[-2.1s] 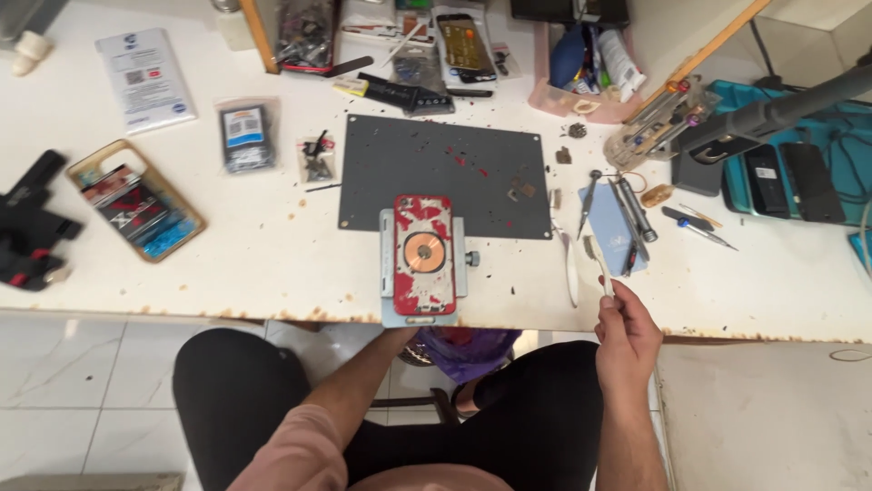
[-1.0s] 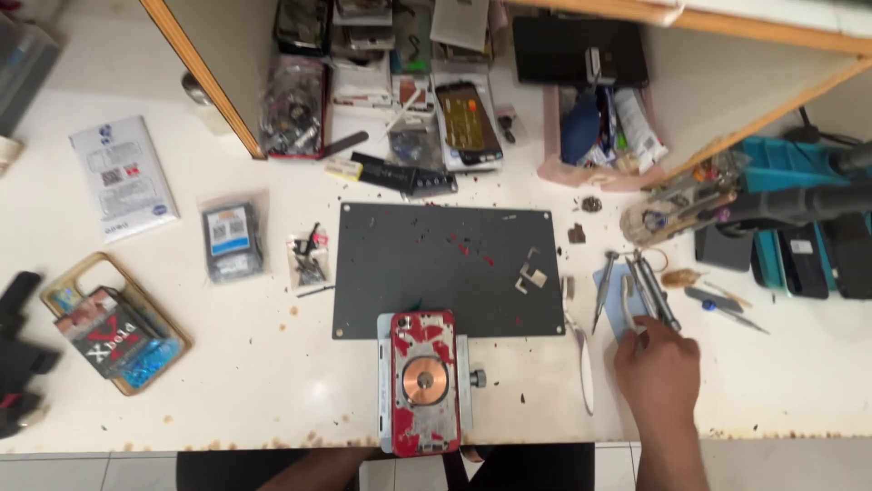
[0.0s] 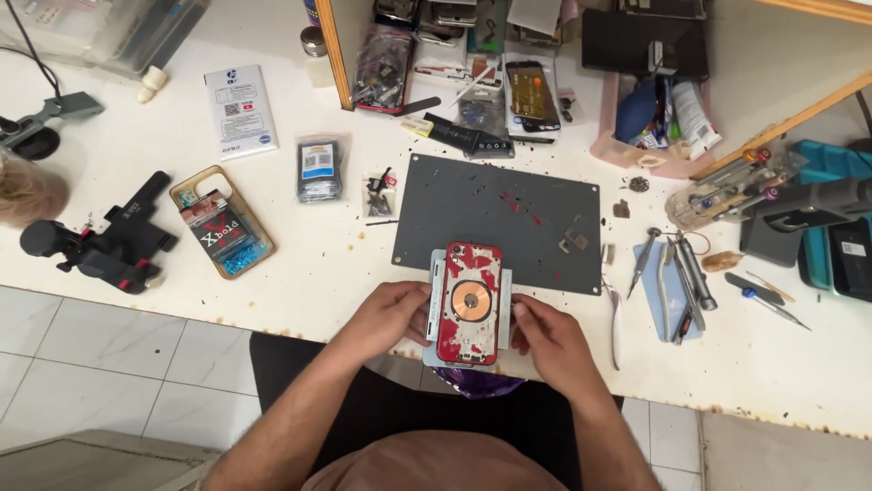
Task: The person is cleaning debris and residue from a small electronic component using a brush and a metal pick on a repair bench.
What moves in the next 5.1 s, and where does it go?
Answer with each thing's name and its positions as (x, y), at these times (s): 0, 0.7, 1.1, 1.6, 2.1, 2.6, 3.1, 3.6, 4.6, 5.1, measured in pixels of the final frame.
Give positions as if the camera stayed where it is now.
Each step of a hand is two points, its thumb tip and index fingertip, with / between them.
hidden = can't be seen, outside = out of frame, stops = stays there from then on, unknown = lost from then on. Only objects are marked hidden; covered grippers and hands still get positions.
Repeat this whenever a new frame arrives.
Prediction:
red phone in metal clamp fixture: (470, 306) (486, 232) (491, 225) (493, 225) (491, 225) stops
metal scalpel pick: hidden hidden hidden hidden (683, 268) (719, 260) (548, 252) (528, 291) (521, 290) (522, 287)
left hand: (428, 288)/(444, 295) (459, 221)/(463, 227) (454, 223)/(454, 224) (454, 225)/(453, 222) (456, 228)/(450, 228) (458, 237)/(445, 222) (454, 228)/(453, 228) (458, 229)/(452, 216) stops
right hand: (519, 307)/(508, 298) (536, 240)/(527, 233) (635, 262)/(651, 241) (656, 298)/(665, 291) (681, 301)/(690, 291) (717, 297)/(713, 290) (559, 267)/(553, 254) (541, 304)/(528, 291) (542, 307)/(519, 291) (554, 310)/(519, 287)

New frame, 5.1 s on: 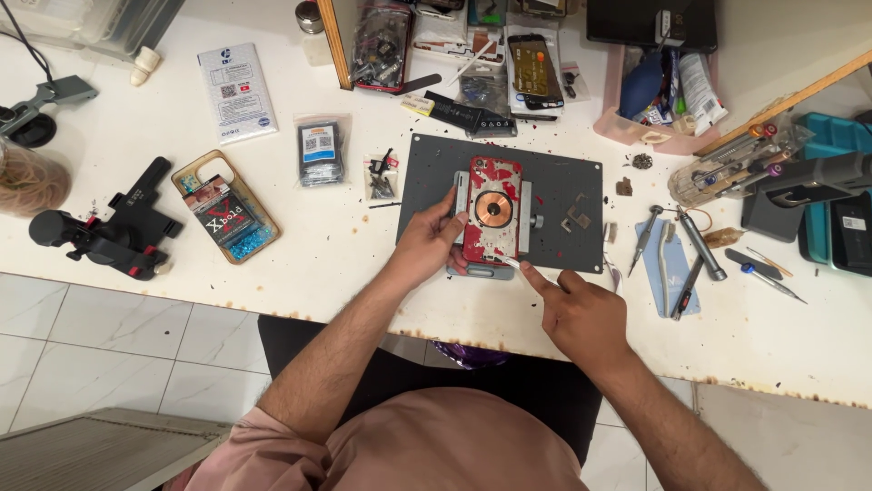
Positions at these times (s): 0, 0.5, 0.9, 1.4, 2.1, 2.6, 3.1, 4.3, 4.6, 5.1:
metal scalpel pick: (526, 270) (536, 270) (531, 270) (536, 267) (538, 271) (648, 276) (634, 283) stops
small brown bristle brush: (722, 237) (722, 237) (722, 237) (722, 237) (722, 237) (722, 237) (757, 229) (526, 256) stops
left hand: (464, 217)/(459, 193) (464, 216)/(462, 205) (465, 218)/(465, 205) (463, 218)/(463, 204) (466, 217)/(467, 204) (457, 214)/(430, 186) (387, 260)/(387, 248) (452, 266)/(460, 225) stops
right hand: (557, 292)/(523, 270) (545, 280)/(538, 270) (539, 278)/(540, 269) (542, 272)/(540, 263) (544, 280)/(537, 272) (647, 286)/(654, 277) (744, 226)/(750, 227) (534, 256)/(530, 248) stops

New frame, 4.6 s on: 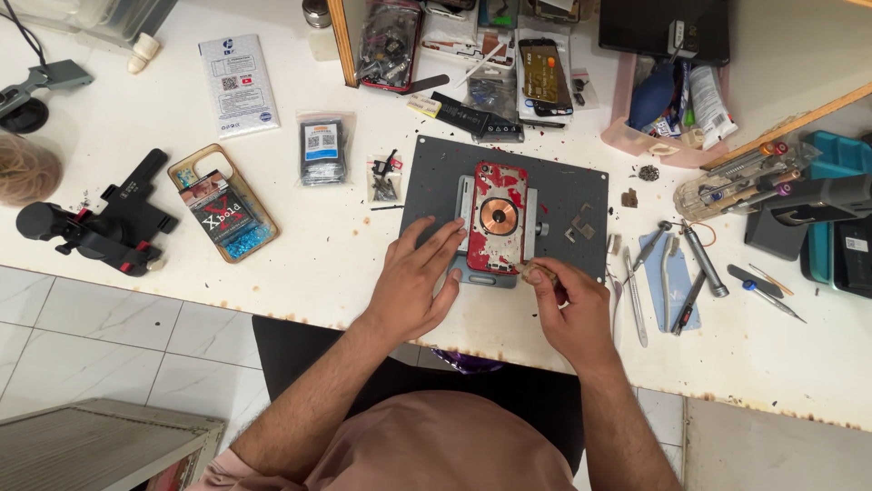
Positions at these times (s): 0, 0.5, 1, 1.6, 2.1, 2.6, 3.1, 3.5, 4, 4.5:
metal scalpel pick: (635, 297) (635, 297) (635, 297) (635, 297) (635, 297) (635, 297) (634, 292) (637, 291) (652, 279) (545, 278)
small brown bristle brush: (529, 271) (527, 270) (526, 270) (591, 253) (739, 261) (732, 253) stops
left hand: (455, 272)/(463, 233) (455, 270)/(462, 233) (456, 270)/(462, 233) (455, 272)/(463, 232) (459, 274)/(467, 235) (462, 274)/(463, 234) (462, 277)/(464, 235) (459, 275)/(464, 233) (460, 239)/(445, 209) (470, 225)/(463, 222)
right hand: (535, 270)/(531, 262) (534, 267)/(531, 260) (532, 268)/(533, 260) (590, 264)/(604, 246) (726, 251)/(747, 246) (704, 268)/(734, 270) (627, 311)/(632, 299) (632, 303)/(636, 299) (650, 294)/(655, 278) (559, 299)/(541, 276)

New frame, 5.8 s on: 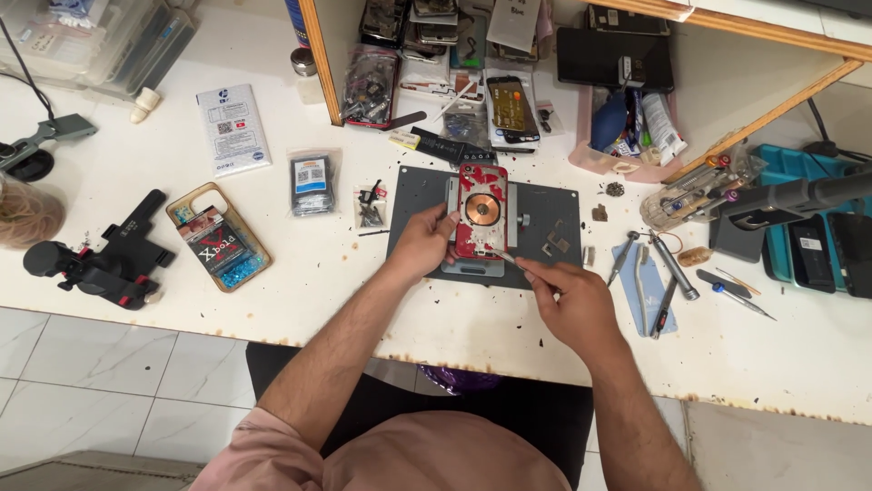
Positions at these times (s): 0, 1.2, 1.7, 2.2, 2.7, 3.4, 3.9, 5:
left hand: (456, 214)/(455, 210) (452, 221)/(448, 215) (452, 218)/(450, 213) (447, 261)/(444, 254) (494, 311)/(469, 278) (504, 323)/(469, 275) (504, 328)/(468, 274) (510, 324)/(470, 275)
right hand: (534, 277)/(521, 262) (526, 297)/(509, 276) (539, 281)/(515, 269) (532, 277)/(514, 263) (530, 278)/(516, 263) (537, 287)/(516, 270) (543, 280)/(516, 267) (531, 268)/(529, 261)

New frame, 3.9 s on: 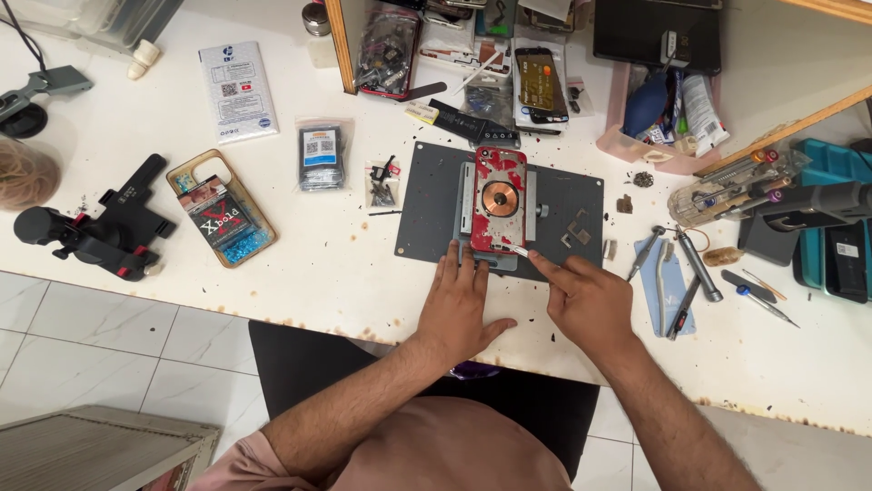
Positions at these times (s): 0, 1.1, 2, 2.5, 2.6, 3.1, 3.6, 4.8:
right hand: (561, 275)/(534, 259) (549, 261)/(547, 253) (546, 256)/(550, 249) (547, 261)/(546, 258) (545, 261)/(545, 258) (539, 259)/(545, 251) (528, 270)/(538, 277) (529, 269)/(539, 268)

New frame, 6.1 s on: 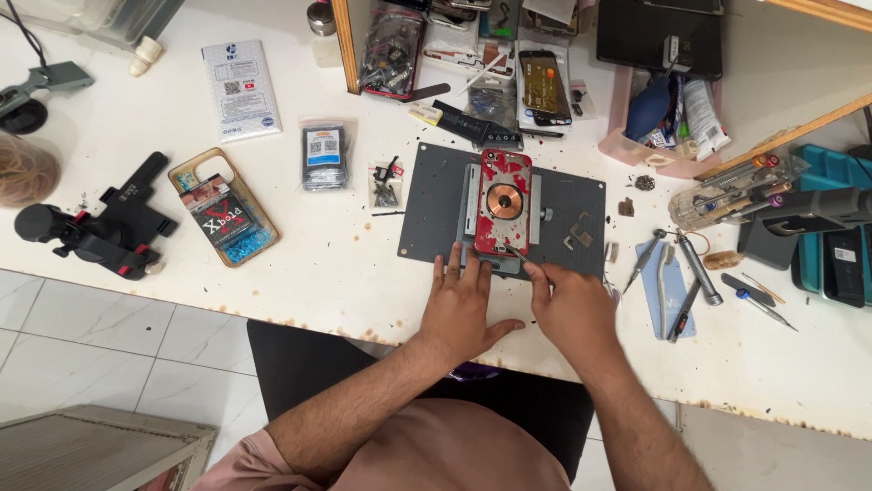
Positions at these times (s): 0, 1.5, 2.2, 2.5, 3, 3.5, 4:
metal scalpel pick: (527, 262) (533, 256) (536, 251) (540, 250) (540, 250) (551, 240) (545, 245)
right hand: (532, 268)/(537, 272) (540, 262)/(544, 260) (540, 256)/(544, 248) (534, 252)/(541, 248) (548, 253)/(549, 248) (556, 241)/(558, 249) (549, 249)/(554, 247)

